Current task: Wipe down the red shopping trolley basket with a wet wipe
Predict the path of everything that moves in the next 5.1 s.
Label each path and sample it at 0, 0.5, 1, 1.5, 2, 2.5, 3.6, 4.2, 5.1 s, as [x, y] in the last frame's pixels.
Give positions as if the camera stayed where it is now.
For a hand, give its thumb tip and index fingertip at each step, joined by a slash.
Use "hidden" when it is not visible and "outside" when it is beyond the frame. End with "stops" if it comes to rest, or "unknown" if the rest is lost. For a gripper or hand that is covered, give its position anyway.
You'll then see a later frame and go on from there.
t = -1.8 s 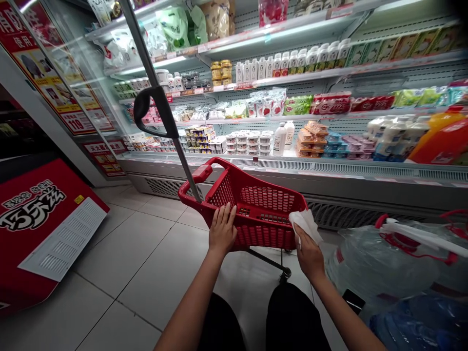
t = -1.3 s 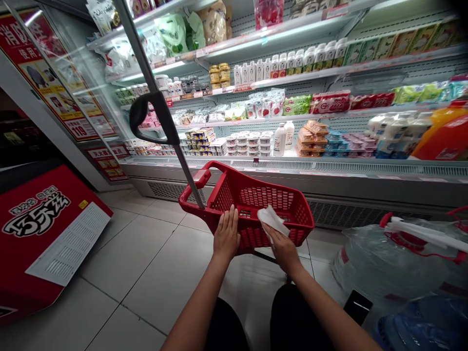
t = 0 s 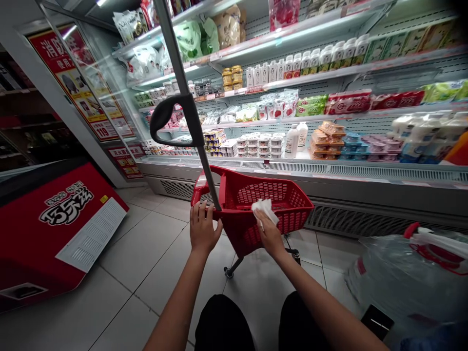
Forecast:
red shopping trolley: [250, 209] [245, 206] [246, 207] [247, 218] [252, 233] [246, 237] [248, 236] [252, 237] [248, 225]
white wet wipe: [264, 211] [236, 208] [239, 210] [221, 206] [203, 216] [207, 205] hidden [200, 217] [249, 227]
left hand: [219, 218]/[215, 205] [219, 220]/[216, 206] [222, 228]/[220, 213] [204, 235]/[208, 223] [203, 223]/[173, 211] [191, 227]/[168, 213] [198, 230]/[175, 213] [203, 227]/[180, 210] [214, 230]/[189, 213]
right hand: [258, 221]/[253, 209] [232, 222]/[224, 211] [236, 223]/[226, 215] [220, 217]/[211, 216] [204, 233]/[193, 228] [209, 214]/[200, 207] unknown

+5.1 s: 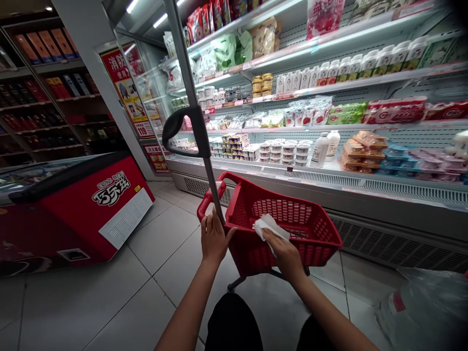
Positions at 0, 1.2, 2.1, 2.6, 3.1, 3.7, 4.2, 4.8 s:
red shopping trolley: [269, 227] [260, 212] [241, 204] [239, 204] [247, 206] stops
white wet wipe: [269, 229] [249, 217] [254, 220] [251, 212] [240, 205] [252, 205] [285, 201] [283, 198]
left hand: [235, 227]/[214, 207] [228, 225]/[226, 212] [219, 213]/[219, 199] [225, 216]/[225, 200] [235, 222]/[232, 204] [240, 219]/[236, 217] [245, 221]/[238, 217] [246, 221]/[241, 217]
right hand: [277, 248]/[260, 230] [247, 234]/[239, 219] [262, 242]/[247, 225] [257, 228]/[240, 215] [244, 219]/[230, 208] [257, 218]/[242, 205] [284, 212]/[274, 199] [279, 204]/[272, 196]

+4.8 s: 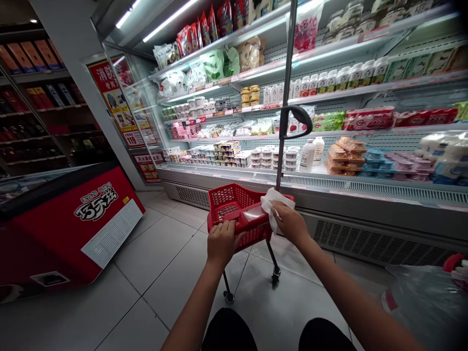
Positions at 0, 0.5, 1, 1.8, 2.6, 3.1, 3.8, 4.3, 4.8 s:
red shopping trolley: [240, 215] [241, 215] [242, 210] [245, 226] [259, 228] [268, 224] [271, 225] [270, 226] [272, 223]
white wet wipe: [275, 205] [279, 205] [257, 214] [293, 213] [303, 216] [275, 229] [285, 226] [312, 217] [278, 224]
left hand: [240, 229]/[234, 226] [242, 234]/[242, 222] [261, 236]/[251, 210] [249, 240]/[247, 220] [244, 248]/[250, 233] [257, 250]/[260, 232] [260, 252]/[261, 233] [261, 253]/[261, 233] [239, 253]/[235, 236]
right hand: [271, 211]/[264, 203] [278, 214]/[271, 203] [253, 236]/[243, 223] [296, 226]/[284, 216] [308, 233]/[291, 219] [283, 241]/[269, 229] [292, 240]/[279, 228] [316, 234]/[302, 220] [281, 238]/[269, 227]

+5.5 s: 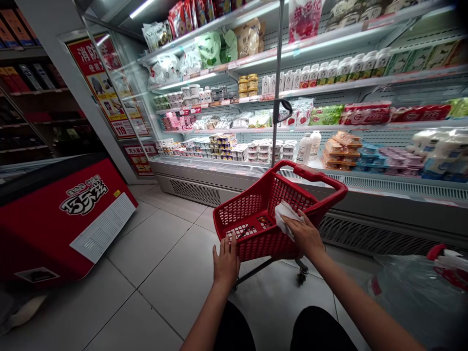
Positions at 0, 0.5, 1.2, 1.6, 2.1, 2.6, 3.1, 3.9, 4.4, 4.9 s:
white wet wipe: [286, 216] [253, 231] [268, 224] [298, 206] [266, 227] [307, 210] [276, 248] [276, 255] [303, 250] [279, 255]
left hand: [233, 255]/[235, 233] [235, 256]/[240, 234] [239, 256]/[242, 235] [229, 254]/[238, 234] [247, 258]/[251, 237] [254, 266]/[252, 241] [254, 261]/[251, 239] [252, 260]/[256, 243] [254, 261]/[259, 245] [263, 264]/[267, 243]
right hand: [291, 229]/[278, 216] [262, 244]/[247, 233] [275, 241]/[261, 228] [308, 220]/[292, 209] [275, 242]/[261, 230] [314, 223]/[301, 212] [286, 268]/[270, 254] [282, 271]/[267, 256] [312, 266]/[293, 249] [291, 270]/[275, 254]

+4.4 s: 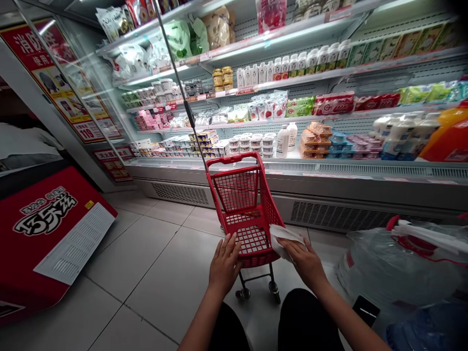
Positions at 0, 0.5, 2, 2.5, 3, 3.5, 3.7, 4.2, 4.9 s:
red shopping trolley: [244, 210] [248, 207] [247, 212] [247, 211] [253, 215] [257, 214] stops
white wet wipe: [284, 240] [263, 248] [265, 225] [301, 231] [249, 219] [255, 220] [223, 204] [262, 221] [267, 226]
left hand: [239, 258]/[243, 241] [248, 259]/[250, 238] [251, 240]/[253, 222] [221, 226]/[227, 210] [227, 236]/[233, 214] [221, 216]/[204, 198] [219, 220]/[205, 200] stops
right hand: [292, 254]/[275, 241] [274, 261]/[258, 248] [273, 239]/[260, 222] [315, 249]/[302, 228] [257, 231]/[246, 216] [263, 232]/[251, 214] [228, 224]/[219, 210] [271, 237]/[256, 219] [280, 236]/[264, 220]

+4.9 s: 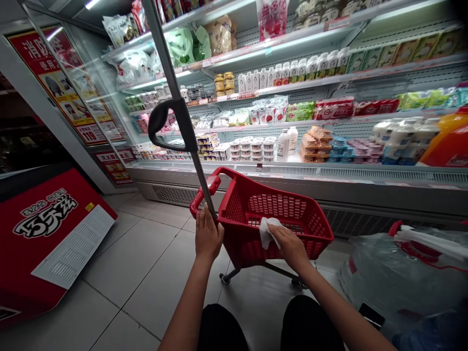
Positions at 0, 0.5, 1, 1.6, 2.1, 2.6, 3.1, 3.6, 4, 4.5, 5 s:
red shopping trolley: [262, 219] [262, 218] [262, 216] [262, 216] [261, 220] [261, 219] [258, 218] [253, 217] stops
white wet wipe: [268, 230] [271, 232] [276, 229] [280, 242] [275, 226] [243, 234] [262, 233] [272, 235] [251, 228] [274, 234] [258, 238]
left hand: [219, 223]/[207, 205] [260, 233]/[259, 217] [265, 236]/[272, 231] [261, 236]/[262, 235] [237, 223]/[241, 220] [233, 229]/[235, 221] [232, 230]/[234, 223] [227, 225]/[228, 217] [227, 231]/[229, 210] [225, 236]/[233, 216] [238, 244]/[247, 222]
right hand: [282, 241]/[266, 224] [278, 239]/[270, 226] [283, 230]/[279, 228] [290, 222]/[287, 220] [287, 222]/[280, 220] [254, 242]/[235, 224] [270, 250]/[258, 228] [282, 251]/[269, 229] [252, 239]/[247, 220] [280, 247]/[270, 227] [263, 245]/[252, 226]

